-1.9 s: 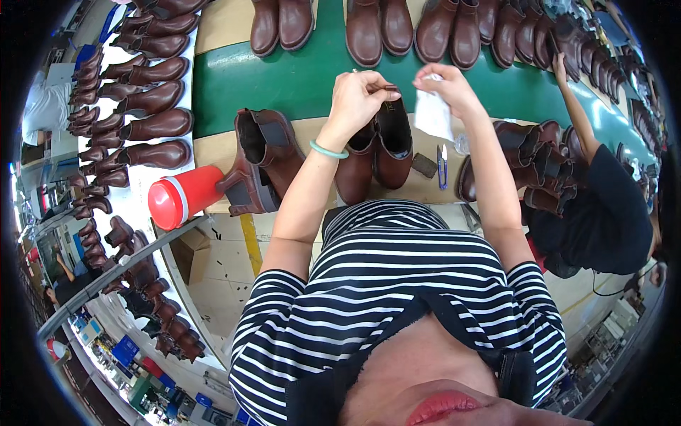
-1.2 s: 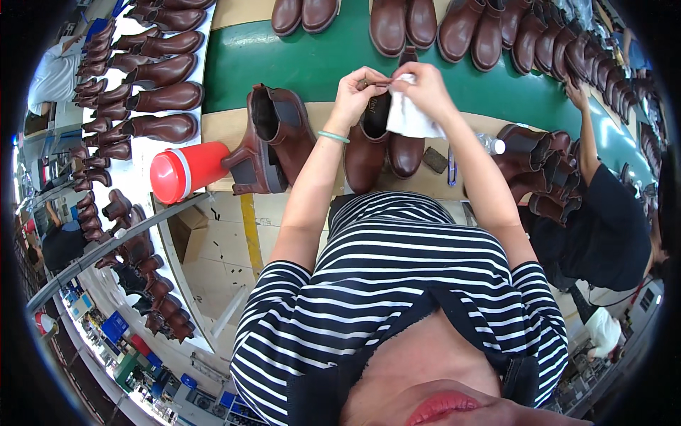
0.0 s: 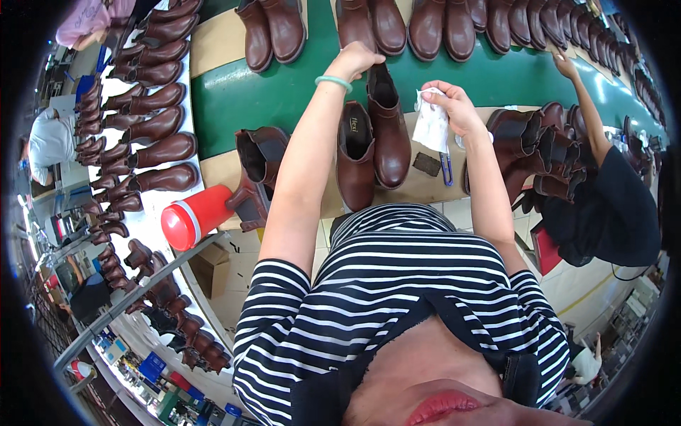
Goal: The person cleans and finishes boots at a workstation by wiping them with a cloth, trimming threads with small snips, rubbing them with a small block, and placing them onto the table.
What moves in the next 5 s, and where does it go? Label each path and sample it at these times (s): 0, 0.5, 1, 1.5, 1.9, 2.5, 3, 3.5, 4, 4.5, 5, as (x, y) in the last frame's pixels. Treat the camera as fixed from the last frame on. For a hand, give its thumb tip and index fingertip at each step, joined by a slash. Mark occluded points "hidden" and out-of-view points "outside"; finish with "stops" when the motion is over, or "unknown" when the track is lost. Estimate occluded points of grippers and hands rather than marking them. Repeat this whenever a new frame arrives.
white cloth: (431, 122) (415, 110) (415, 105) (404, 130) (390, 143) (455, 189) (456, 200) (439, 169) (442, 146) (438, 158) (436, 162)
brown leather ankle boot: (355, 158) (355, 158) (355, 158) (355, 165) (356, 175) (353, 157) (353, 157) (352, 154) (346, 147) (315, 142) (339, 159)
brown leather ankle boot: (388, 128) (394, 142) (390, 134) (390, 134) (390, 134) (390, 134) (390, 134) (390, 134) (397, 136) stops
left hand: (386, 57)/(373, 63) (377, 93)/(377, 84) (376, 103)/(373, 72) (360, 118)/(356, 109) (366, 137)/(346, 98) (328, 121)/(314, 100) (313, 167)/(314, 156) (361, 187)/(328, 173) (364, 172)/(326, 154) (319, 164)/(329, 155) (343, 180)/(330, 155)
right hand: (423, 95)/(421, 91) (396, 85)/(394, 81) (400, 79)/(398, 78) (376, 108)/(377, 107) (358, 125)/(359, 122) (437, 170)/(434, 167) (442, 171)/(440, 167) (412, 141)/(410, 120) (402, 117)/(413, 119) (406, 123)/(415, 130) (376, 148)/(378, 122)

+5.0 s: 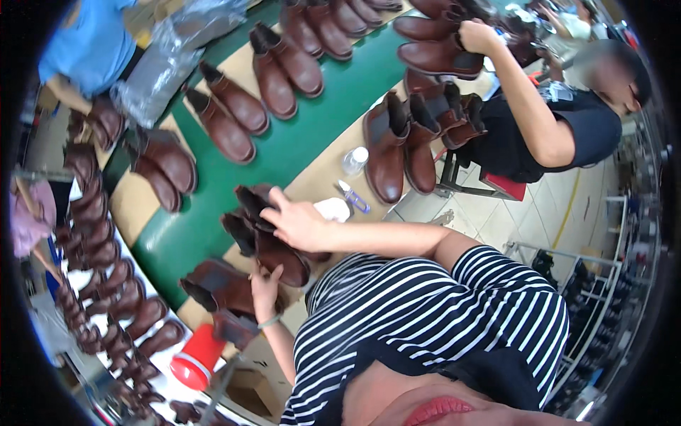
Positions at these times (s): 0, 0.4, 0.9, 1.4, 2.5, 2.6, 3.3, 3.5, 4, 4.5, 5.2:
white cloth: (333, 210) (328, 218) (371, 132) (308, 143) (154, 201) (156, 202) (303, 172) (348, 204) (272, 193) (259, 216) (373, 214)
brown leather ankle boot: (285, 218) (289, 213) (288, 221) (288, 221) (288, 221) (288, 221) (288, 221) (288, 221) (296, 231) (300, 237) (300, 237)
pair of brown boots: (436, 13) (436, 13) (282, 12) (232, 30) (140, 223) (141, 225) (130, 223) stops
pair of brown boots: (438, 48) (438, 48) (438, 48) (295, 119) (141, 203) (141, 206) (153, 198) stops
left hand: (283, 269)/(262, 255) (282, 109)/(282, 78) (296, 30)/(308, 18) (253, 51)/(256, 43) (120, 223)/(114, 222) (119, 221)/(113, 219) (159, 236)/(154, 217) (227, 242)/(225, 230) (243, 189)/(236, 185) (235, 210)/(227, 204) (261, 268)/(238, 256)
right hand: (279, 234)/(266, 214) (288, 248)/(255, 230) (352, 123)/(360, 76) (274, 91)/(294, 78) (132, 204)/(126, 196) (133, 204)/(126, 197) (287, 143)/(271, 138) (329, 184)/(319, 173) (240, 183)/(238, 177) (231, 202)/(227, 192) (343, 212)/(337, 211)

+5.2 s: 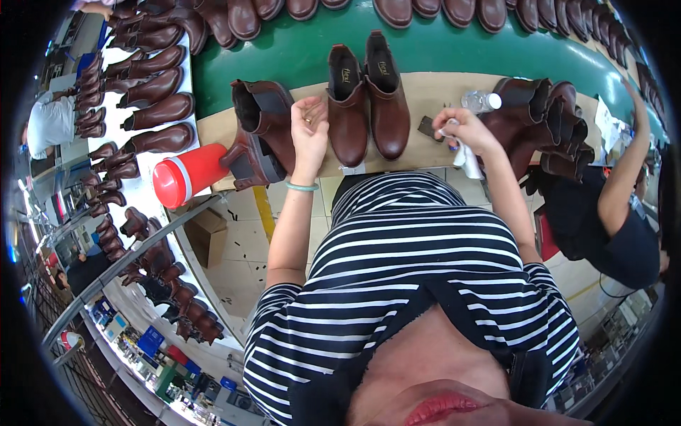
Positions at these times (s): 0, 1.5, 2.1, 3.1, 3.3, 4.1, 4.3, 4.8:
white cloth: (464, 154) (396, 137) (401, 110) (388, 107) (390, 108) (394, 109) (403, 108) (451, 113)
brown leather ankle boot: (386, 98) (382, 98) (377, 101) (375, 110) (379, 110) (379, 110) (381, 105) (388, 100)
left hand: (330, 120)/(316, 95) (369, 59)/(355, 55) (361, 61)/(355, 49) (358, 65)/(345, 47) (361, 64)/(354, 48) (364, 67)/(355, 50) (366, 64)/(358, 48) (345, 98)/(312, 77)
right hand: (442, 131)/(436, 127) (390, 109)/(382, 87) (384, 81)/(384, 78) (380, 77)/(379, 74) (378, 76)/(378, 73) (383, 77)/(382, 75) (385, 76)/(387, 75) (455, 75)/(449, 71)

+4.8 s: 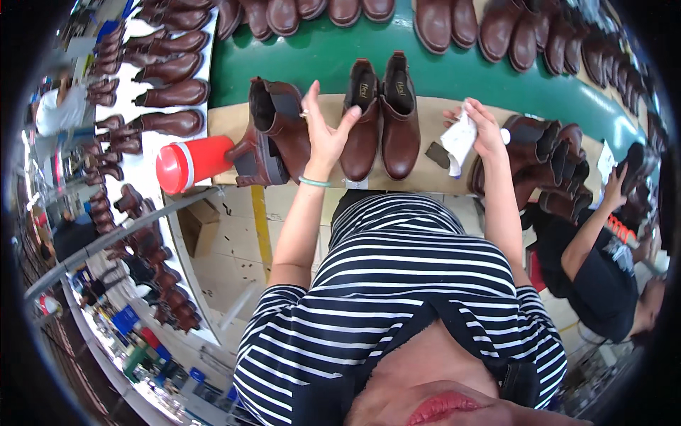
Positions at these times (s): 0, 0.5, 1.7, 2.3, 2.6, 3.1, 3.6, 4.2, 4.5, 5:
white cloth: (459, 141) (456, 73) (463, 140) (448, 134) (473, 130) (476, 137) (461, 129) (456, 161) (450, 159) (441, 160)
brown leather ankle boot: (360, 122) (370, 108) (361, 122) (361, 116) (340, 110) (341, 113) (373, 121) (372, 123) (379, 120) (371, 116)
brown leather ankle boot: (399, 119) (399, 119) (399, 119) (401, 122) (420, 110) (428, 113) (422, 111) (413, 108) (416, 107) (408, 114)
brown leather ankle boot: (345, 11) (345, 11) (345, 11) (345, 11) (345, 11) (345, 11) (345, 11) (345, 11) (345, 11) outside
brown leather ankle boot: (379, 10) (379, 10) (379, 10) (379, 10) (379, 10) (379, 10) (379, 10) (379, 10) (379, 10) outside
left hand: (358, 113)/(329, 87) (396, 131)/(364, 108) (378, 169)/(352, 134) (354, 157)/(352, 148) (332, 157)/(346, 149) (331, 161)/(346, 156) (364, 166)/(359, 148) (344, 64)/(347, 54) (425, 13)/outside outside
right hand: (467, 104)/(462, 99) (430, 58)/(424, 51) (454, 127)/(432, 105) (418, 113)/(404, 74) (452, 100)/(449, 66) (462, 107)/(460, 77) (446, 119)/(442, 73) (396, 136)/(380, 118) (399, 134)/(390, 120) (383, 145)/(375, 127)

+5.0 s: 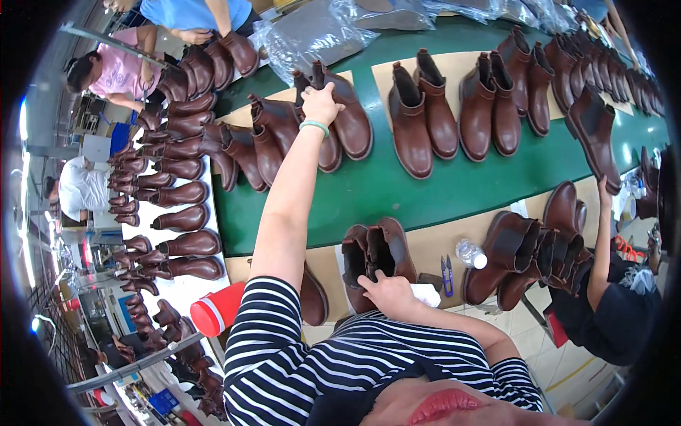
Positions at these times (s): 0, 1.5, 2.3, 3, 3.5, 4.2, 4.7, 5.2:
white cloth: (425, 295) (448, 304) (475, 274) (475, 269) (477, 293) (413, 240) (409, 242) (362, 246)
brown leather ankle boot: (359, 266) (343, 162) stops
brown leather ankle boot: (393, 253) (373, 147) stops
brown leather ankle boot: (319, 133) (345, 272) (349, 285) (349, 285) (349, 285) (349, 285) (349, 285) (334, 296)
brown leather ankle boot: (348, 115) (384, 277) (383, 272) (383, 272) (383, 272) (373, 287) (338, 318) (338, 318)
small clear plastic bottle: (470, 255) (470, 255) (473, 241) (489, 243) (467, 246) (468, 256) stops
left hand: (339, 110)/(329, 91) (382, 286)/(380, 265) (459, 237)/(481, 222) (471, 220)/(495, 217) (455, 254)/(456, 227) (375, 226)/(373, 219) (347, 253)/(328, 218) (347, 233)/(345, 227)
right hand: (370, 295)/(361, 281) (438, 290)/(437, 275) (483, 257)/(492, 243) (483, 253)/(490, 232) (476, 267)/(475, 261) (387, 221)/(391, 213) (381, 229)/(385, 218) (342, 232)/(347, 222)

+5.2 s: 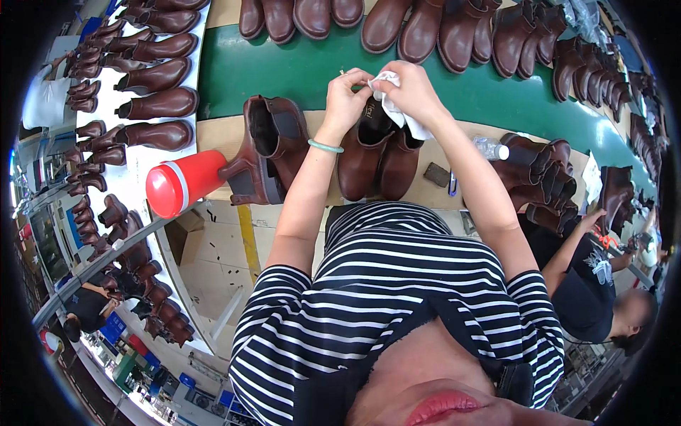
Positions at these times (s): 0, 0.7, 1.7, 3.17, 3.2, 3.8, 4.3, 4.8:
white cloth: (398, 104) (460, 189) (458, 166) (381, 142) (383, 144) (389, 146) (466, 219) (452, 214)
brown leather ankle boot: (362, 149) (441, 179) (441, 179) (371, 167) (370, 167) (365, 157) (358, 149) (358, 149)
brown leather ankle boot: (400, 162) (415, 157) (425, 164) (405, 152) stops
left hand: (375, 91)/(375, 85) (418, 75)/(405, 72) (412, 125)/(389, 84) (360, 147)/(324, 113) (358, 146)/(322, 112) (356, 133)/(314, 102) (335, 136)/(340, 137) (412, 149)/(413, 132)
right hand: (381, 83)/(386, 76) (454, 165)/(451, 159) (441, 145)/(440, 139) (372, 137)/(373, 128) (374, 140)/(375, 132) (385, 151)/(387, 140) (461, 195)/(455, 192) (442, 184)/(446, 179)

